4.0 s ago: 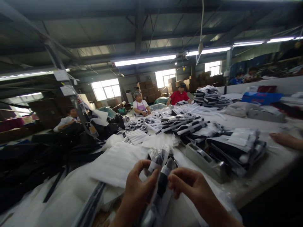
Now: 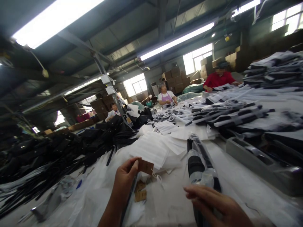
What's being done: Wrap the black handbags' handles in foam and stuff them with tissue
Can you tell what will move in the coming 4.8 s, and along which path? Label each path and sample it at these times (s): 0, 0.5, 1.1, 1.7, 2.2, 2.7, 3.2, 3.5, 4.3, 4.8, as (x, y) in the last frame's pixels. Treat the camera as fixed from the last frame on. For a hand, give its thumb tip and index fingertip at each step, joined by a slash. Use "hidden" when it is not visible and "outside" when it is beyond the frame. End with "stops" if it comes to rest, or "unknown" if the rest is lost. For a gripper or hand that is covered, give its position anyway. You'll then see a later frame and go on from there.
brown hang tag with string: (146, 167) (166, 175) (169, 188) (197, 183) (203, 187) (190, 181) (206, 185) (205, 176) (208, 185) (214, 210)
left hand: (139, 160)/(141, 158) (156, 163)/(157, 160) (164, 171)/(166, 169) (193, 177)/(192, 168) (206, 185)/(199, 176) (186, 178)/(185, 171) (193, 183)/(193, 176) (182, 180)/(184, 178) (188, 184)/(181, 173) (211, 179)/(212, 183)
right hand: (189, 199)/(181, 186) (181, 181)/(179, 182) (196, 167)/(195, 174) (192, 163)/(191, 169) (199, 162)/(193, 164) (202, 185)/(198, 178) (201, 188)/(195, 181) (206, 181)/(207, 191) (212, 174)/(209, 179) (216, 175)/(209, 178)

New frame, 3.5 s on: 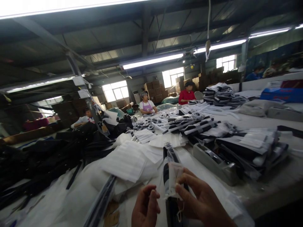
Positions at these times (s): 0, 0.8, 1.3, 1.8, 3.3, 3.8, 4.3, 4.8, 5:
black handbag with foam-wrapped handle: (173, 199) (173, 199) (173, 199) (173, 199) (177, 180) (177, 193) (177, 192) (178, 188) (177, 188)
brown hang tag with string: (174, 181) (177, 189) (180, 212) (189, 207) hidden hidden hidden hidden hidden
left hand: (156, 190)/(158, 187) (161, 192)/(156, 182) (179, 183)/(179, 187) (174, 171)/(170, 172) (176, 186)/(182, 187) (170, 184)/(179, 188) (178, 183)/(185, 181) (184, 182)/(186, 178) (181, 182)/(182, 178)
right hand: (175, 186)/(176, 195) (179, 178)/(178, 183) (182, 178)/(178, 182) (189, 204)/(184, 209) (184, 187)/(178, 188) (182, 186)/(178, 192) (180, 183)/(175, 182) (180, 181)/(176, 182) (180, 182)/(179, 189)

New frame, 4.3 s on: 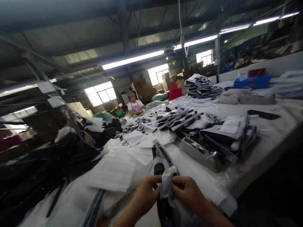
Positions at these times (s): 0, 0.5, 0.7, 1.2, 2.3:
black handbag with foam-wrapped handle: (165, 195) (165, 192) (165, 191) (165, 196) (164, 207)
left hand: (165, 186)/(172, 181) (171, 184)/(173, 178) (168, 184)/(169, 178) (163, 185)/(166, 183) (167, 191)/(162, 169)
right hand: (167, 185)/(163, 185) (167, 183)/(164, 185) (167, 184)/(167, 191) (168, 185)/(165, 188) (165, 186)/(162, 165)

